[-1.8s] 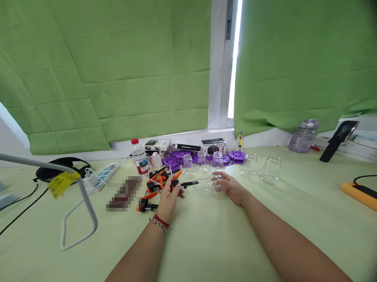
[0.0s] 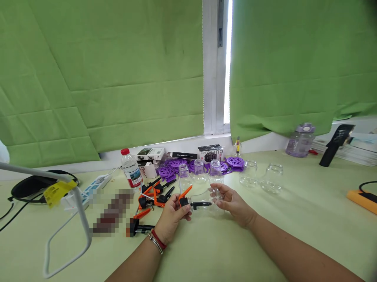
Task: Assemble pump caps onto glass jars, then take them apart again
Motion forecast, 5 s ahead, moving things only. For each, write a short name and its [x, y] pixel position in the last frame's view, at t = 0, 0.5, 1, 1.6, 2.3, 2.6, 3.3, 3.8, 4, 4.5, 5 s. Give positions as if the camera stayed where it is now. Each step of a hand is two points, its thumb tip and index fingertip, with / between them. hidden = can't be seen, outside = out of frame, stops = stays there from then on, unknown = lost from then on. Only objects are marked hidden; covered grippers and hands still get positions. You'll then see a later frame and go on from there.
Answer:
black and orange pump cap: [185, 202] [185, 202] [183, 203] [182, 204] [186, 207] [188, 209] [184, 203] stops
clear glass jar: [207, 203] [207, 204] [206, 202] [207, 203] [211, 210] [212, 211] [207, 202] [208, 202] [209, 203] [207, 200] [208, 203]
left hand: [190, 205]/[186, 200] [191, 206]/[186, 198] [192, 209]/[187, 202] [188, 204]/[186, 204] [195, 215]/[190, 207] [197, 217]/[191, 209] [191, 207]/[188, 205] [192, 208]/[188, 206] [194, 211]/[188, 208] [191, 207]/[187, 205] [192, 210]/[187, 206]
right hand: [217, 203]/[212, 186] [216, 202]/[211, 189] [218, 216]/[211, 188] [216, 221]/[209, 189] [216, 200]/[210, 194] [218, 190]/[209, 197] [221, 209]/[212, 184] [219, 201]/[211, 190] [218, 195]/[213, 198] [220, 193]/[211, 191] [220, 201]/[211, 188]

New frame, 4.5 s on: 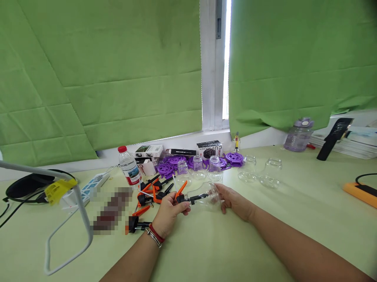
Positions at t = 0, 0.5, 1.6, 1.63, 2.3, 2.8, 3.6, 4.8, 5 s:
right hand: [219, 188]/[211, 187] [219, 196]/[210, 184] [217, 208]/[209, 179] [217, 208]/[209, 180] [216, 188]/[214, 201] [217, 207]/[211, 177] [216, 193]/[212, 197] [217, 204]/[209, 184] [215, 198]/[208, 188]

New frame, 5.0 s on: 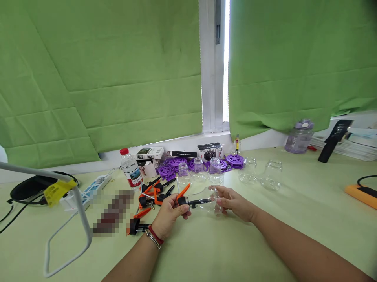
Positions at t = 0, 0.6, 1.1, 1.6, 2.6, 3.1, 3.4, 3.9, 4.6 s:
black and orange pump cap: [183, 201] [185, 203] [181, 201] [183, 202] [183, 202] [185, 203] [205, 197] [235, 182] [297, 173]
clear glass jar: [207, 201] [210, 203] [206, 198] [207, 201] [208, 202] [208, 202] [218, 199] [233, 199] [292, 192]
left hand: [190, 206]/[188, 204] [193, 210]/[188, 207] [188, 204]/[186, 202] [190, 207]/[188, 204] [191, 208]/[188, 205] [195, 208]/[187, 203] [200, 221]/[189, 189] [171, 207]/[167, 192] [170, 205]/[168, 191]
right hand: [215, 200]/[209, 190] [218, 187]/[214, 207] [219, 213]/[210, 181] [216, 200]/[209, 189] [214, 194]/[213, 198] [213, 209]/[205, 187] [217, 206]/[210, 190] [231, 200]/[236, 192] [283, 188]/[297, 185]

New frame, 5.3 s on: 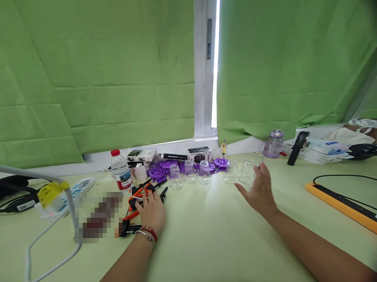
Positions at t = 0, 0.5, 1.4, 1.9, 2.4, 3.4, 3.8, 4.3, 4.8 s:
black and orange pump cap: [155, 198] [161, 200] [166, 194] [171, 195] [178, 195] [181, 205] [170, 200] [169, 198] [181, 202]
clear glass jar: [230, 172] [228, 172] [211, 176] [209, 191] [218, 192] [207, 215] [212, 187] [209, 196] [204, 206]
left hand: [153, 206]/[155, 194] [167, 206]/[166, 195] [160, 188]/[167, 193] [170, 190]/[172, 195] [181, 205]/[179, 190] [185, 205]/[182, 206] [173, 198]/[169, 200] [171, 196]/[166, 196] [182, 199]/[182, 201]
right hand: [237, 182]/[254, 165] [222, 176]/[236, 166] [212, 179]/[217, 175] [211, 193]/[210, 185] [223, 183]/[209, 183] [218, 220]/[201, 208] [217, 198]/[216, 184] [215, 207]/[212, 189] [211, 220]/[206, 198]

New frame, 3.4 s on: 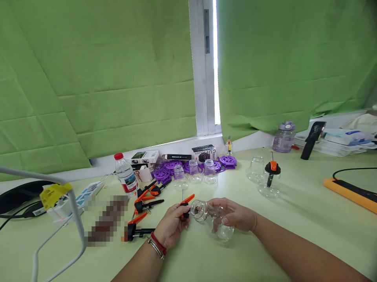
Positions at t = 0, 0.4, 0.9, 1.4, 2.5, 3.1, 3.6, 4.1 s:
black and orange pump cap: [184, 208] [173, 203] [171, 202] [183, 206] [184, 212] [181, 210] stops
clear glass jar: [213, 219] [217, 188] [215, 197] [210, 208] [207, 210] [204, 209] [207, 209] [204, 206]
left hand: [190, 207]/[188, 208] [177, 200]/[173, 202] [175, 198]/[170, 199] [186, 201]/[186, 204] [192, 204]/[189, 206] [187, 199]/[187, 202] [189, 201]/[187, 203] [186, 199]/[186, 202]
right hand: [225, 223]/[207, 210] [223, 200]/[222, 184] [222, 208]/[219, 190] [218, 223]/[212, 200] [211, 225]/[207, 189] [217, 222]/[205, 189] [216, 198]/[208, 205] [216, 204]/[206, 197]

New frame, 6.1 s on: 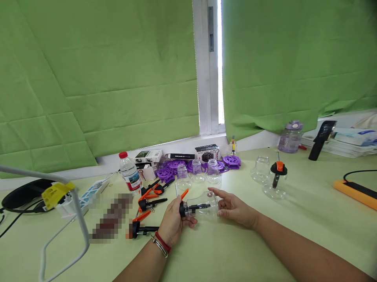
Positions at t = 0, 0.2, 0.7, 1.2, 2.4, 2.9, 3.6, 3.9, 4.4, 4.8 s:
right hand: [218, 212]/[209, 189] [219, 207]/[208, 195] [217, 201]/[217, 212] [217, 220]/[210, 189] [219, 201]/[209, 202] [218, 223]/[209, 189] [220, 211]/[207, 198] [218, 216]/[213, 184] [216, 221]/[207, 193] [216, 221]/[208, 192]

